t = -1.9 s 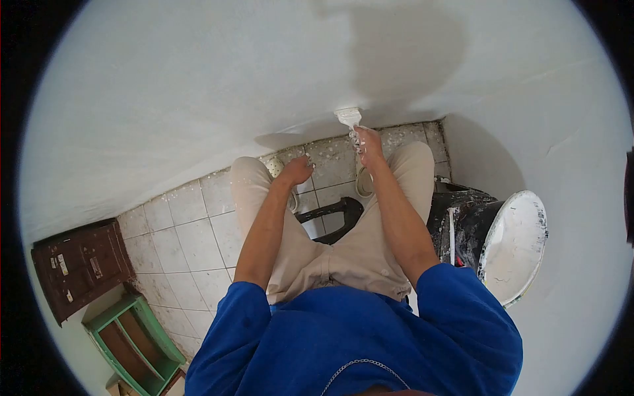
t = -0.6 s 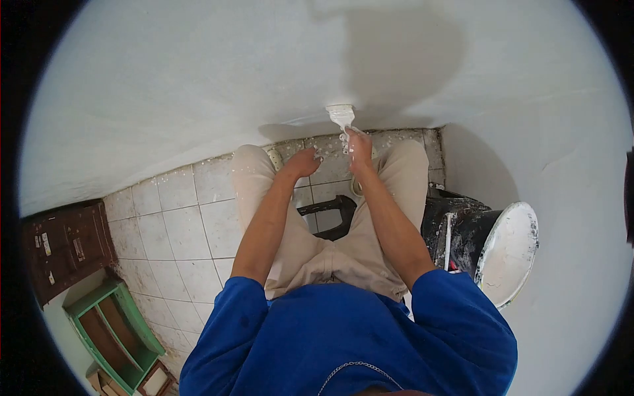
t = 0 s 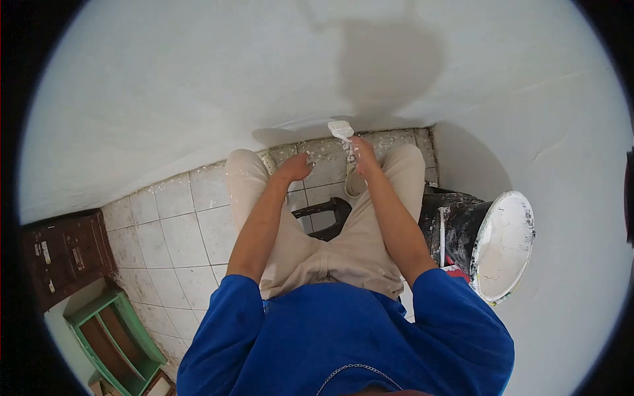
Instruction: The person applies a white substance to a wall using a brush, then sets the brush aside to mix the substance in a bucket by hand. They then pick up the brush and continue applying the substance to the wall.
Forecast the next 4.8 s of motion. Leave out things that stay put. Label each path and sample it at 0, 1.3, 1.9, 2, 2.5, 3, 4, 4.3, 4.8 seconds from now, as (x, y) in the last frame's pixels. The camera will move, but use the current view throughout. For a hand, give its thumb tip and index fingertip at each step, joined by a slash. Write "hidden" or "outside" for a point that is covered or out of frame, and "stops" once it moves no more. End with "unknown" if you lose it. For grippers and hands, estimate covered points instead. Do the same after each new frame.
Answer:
white paint-covered brush: (343, 132) (355, 131) (357, 121) (358, 118) (377, 127) (367, 126) (379, 115) (375, 128) (369, 117)
left hand: (312, 165)/(306, 157) (307, 167)/(300, 160) (319, 163)/(312, 155) (318, 161)/(311, 154) (318, 168)/(312, 160) (309, 166)/(302, 159) (321, 166)/(315, 158) (329, 165)/(323, 159) (327, 160)/(319, 158)
right hand: (350, 138)/(348, 140) (361, 139)/(359, 143) (359, 128)/(360, 132) (361, 123)/(361, 126) (387, 138)/(382, 141) (366, 138)/(372, 137) (379, 133)/(385, 130) (375, 139)/(377, 147) (371, 122)/(373, 127)

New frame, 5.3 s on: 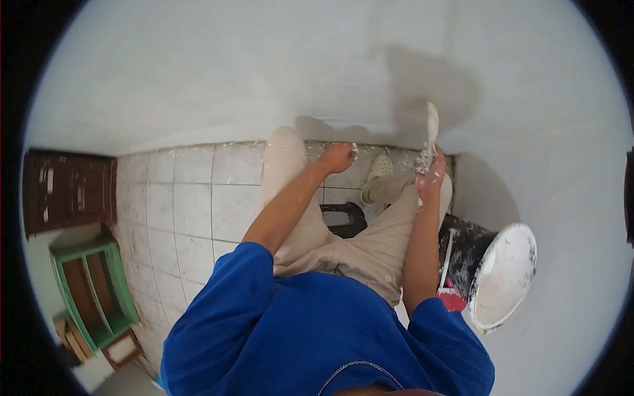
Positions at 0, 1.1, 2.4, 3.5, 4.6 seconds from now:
white paint-covered brush: (432, 129) (433, 143) (491, 285) (459, 279) (454, 282)
black bucket with white interior and yellow handle: (493, 274) (493, 274) (493, 274) (493, 274) (478, 262)
paint-splattered black plastic stool: (447, 243) (447, 243) (447, 243) (428, 256) (410, 281)
left hand: (354, 157)/(350, 154) (393, 202)/(397, 191) (471, 248)/(476, 251) (454, 242)/(453, 239) unknown
right hand: (435, 145)/(429, 144) (420, 159)/(412, 161) (500, 305)/(505, 303) (477, 286)/(478, 292) (436, 330)/(433, 318)

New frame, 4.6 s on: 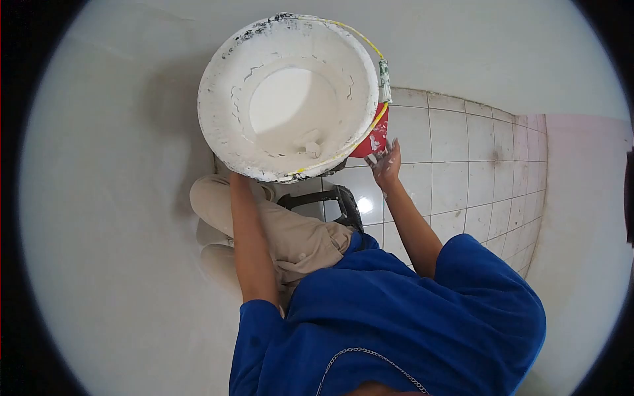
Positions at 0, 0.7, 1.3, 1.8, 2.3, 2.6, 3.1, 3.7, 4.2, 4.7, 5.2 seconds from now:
paint-splattered black plastic stool: (335, 167) (306, 173) (294, 147) stops
right hand: (395, 140)/(381, 137) (390, 140)/(370, 134) (262, 209)/(261, 209) (190, 302)/(191, 300) (225, 282)/(227, 276) (226, 292)/(217, 283) (259, 316)/(251, 311) (278, 294)/(275, 289) (308, 282)/(300, 280) (358, 285)/(339, 280) (407, 212)/(389, 217)

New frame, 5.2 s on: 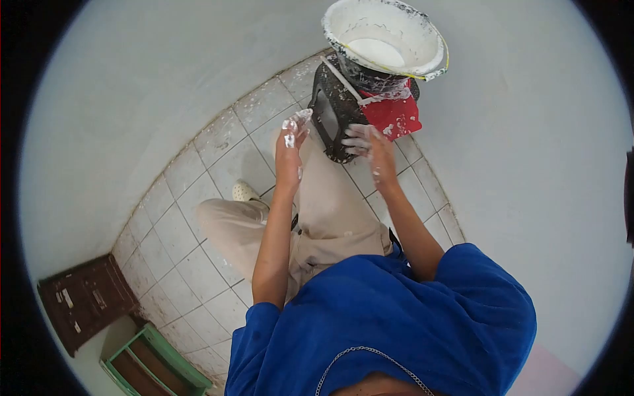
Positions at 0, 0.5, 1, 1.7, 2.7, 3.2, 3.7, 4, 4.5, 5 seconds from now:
black bucket with white interior and yellow handle: (382, 46) (382, 46) (384, 45) (342, 36) (324, 36) (334, 35) stops
paint-splattered black plastic stool: (339, 109) (345, 116) (342, 107) (301, 118) (295, 132) (305, 114) stops
black plastic stool: (234, 110) (234, 110) (234, 110) (234, 110) (234, 110) (234, 110) (361, 156) (412, 179) (416, 188) (438, 141)
left hand: (292, 127)/(299, 115) (335, 91)/(329, 94) (314, 75)/(325, 87) (287, 82)/(292, 90) (284, 87)/(290, 86) (286, 96)/(277, 94) (497, 120)/(482, 104) (492, 108)/(485, 99) (433, 96)/(431, 90) (444, 102)/(436, 103)
right hand: (370, 129)/(354, 128) (429, 91)/(423, 93) (416, 87)/(414, 87) (381, 86)/(375, 82) (382, 75)/(370, 74) (389, 70)/(380, 67) (466, 87)/(450, 82) (419, 180)/(410, 181) (427, 186)/(423, 189) (436, 120)/(437, 125)

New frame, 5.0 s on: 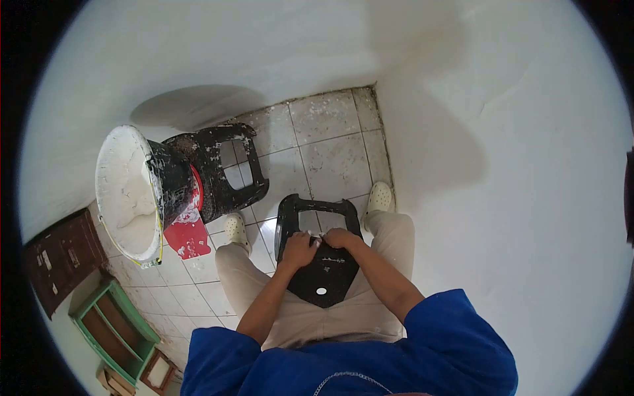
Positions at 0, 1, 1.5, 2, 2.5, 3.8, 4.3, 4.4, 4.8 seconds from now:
black plastic stool: (321, 259) (329, 219) (329, 221) (325, 219) (325, 219) (325, 219) (325, 219) (325, 219) (354, 258)
left hand: (317, 241)/(309, 235) (326, 220)/(318, 220) (324, 220)/(318, 219) (300, 238)/(299, 232) (349, 204)/(341, 191) (346, 147)/(347, 145) (343, 104)/(347, 106) (339, 86)/(342, 90) (376, 73)/(370, 79)
right hand: (322, 240)/(329, 241) (323, 214)/(325, 208) (314, 201)/(315, 196) (295, 206)/(298, 203) (317, 177)/(312, 179) (345, 145)/(334, 147) (452, 184)/(447, 179) (405, 251)/(412, 255) (325, 285)/(330, 274)

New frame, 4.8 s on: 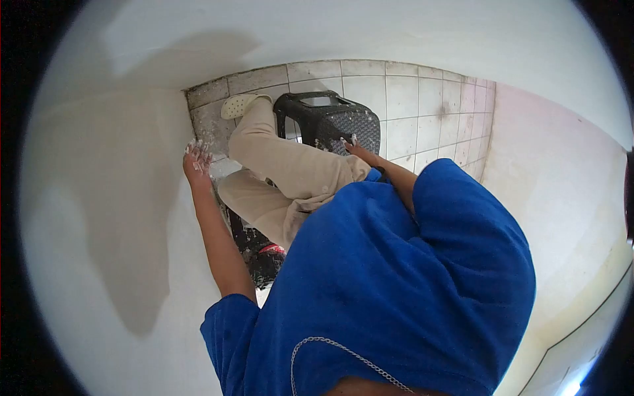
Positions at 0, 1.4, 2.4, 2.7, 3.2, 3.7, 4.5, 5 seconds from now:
white paint-covered brush: (292, 292) (292, 292) (292, 292) (292, 292) (291, 293) (288, 303) (299, 306) (290, 308)
black plastic stool: (335, 124) (290, 162) (283, 140) stops
left hand: (187, 148)/(190, 143) (212, 164)/(214, 155) (262, 192)/(257, 185) (255, 213)/(254, 209) (294, 300)/(290, 300) (288, 306)/(291, 308) (304, 309)/(307, 307) (305, 307)/(303, 304)
right hand: (346, 165)/(340, 157) (322, 119)/(323, 118) (246, 185)/(244, 185) (248, 164)/(248, 163) (247, 169)/(249, 168) (246, 163)/(247, 162) (248, 171)/(248, 171) (248, 170)/(248, 169)

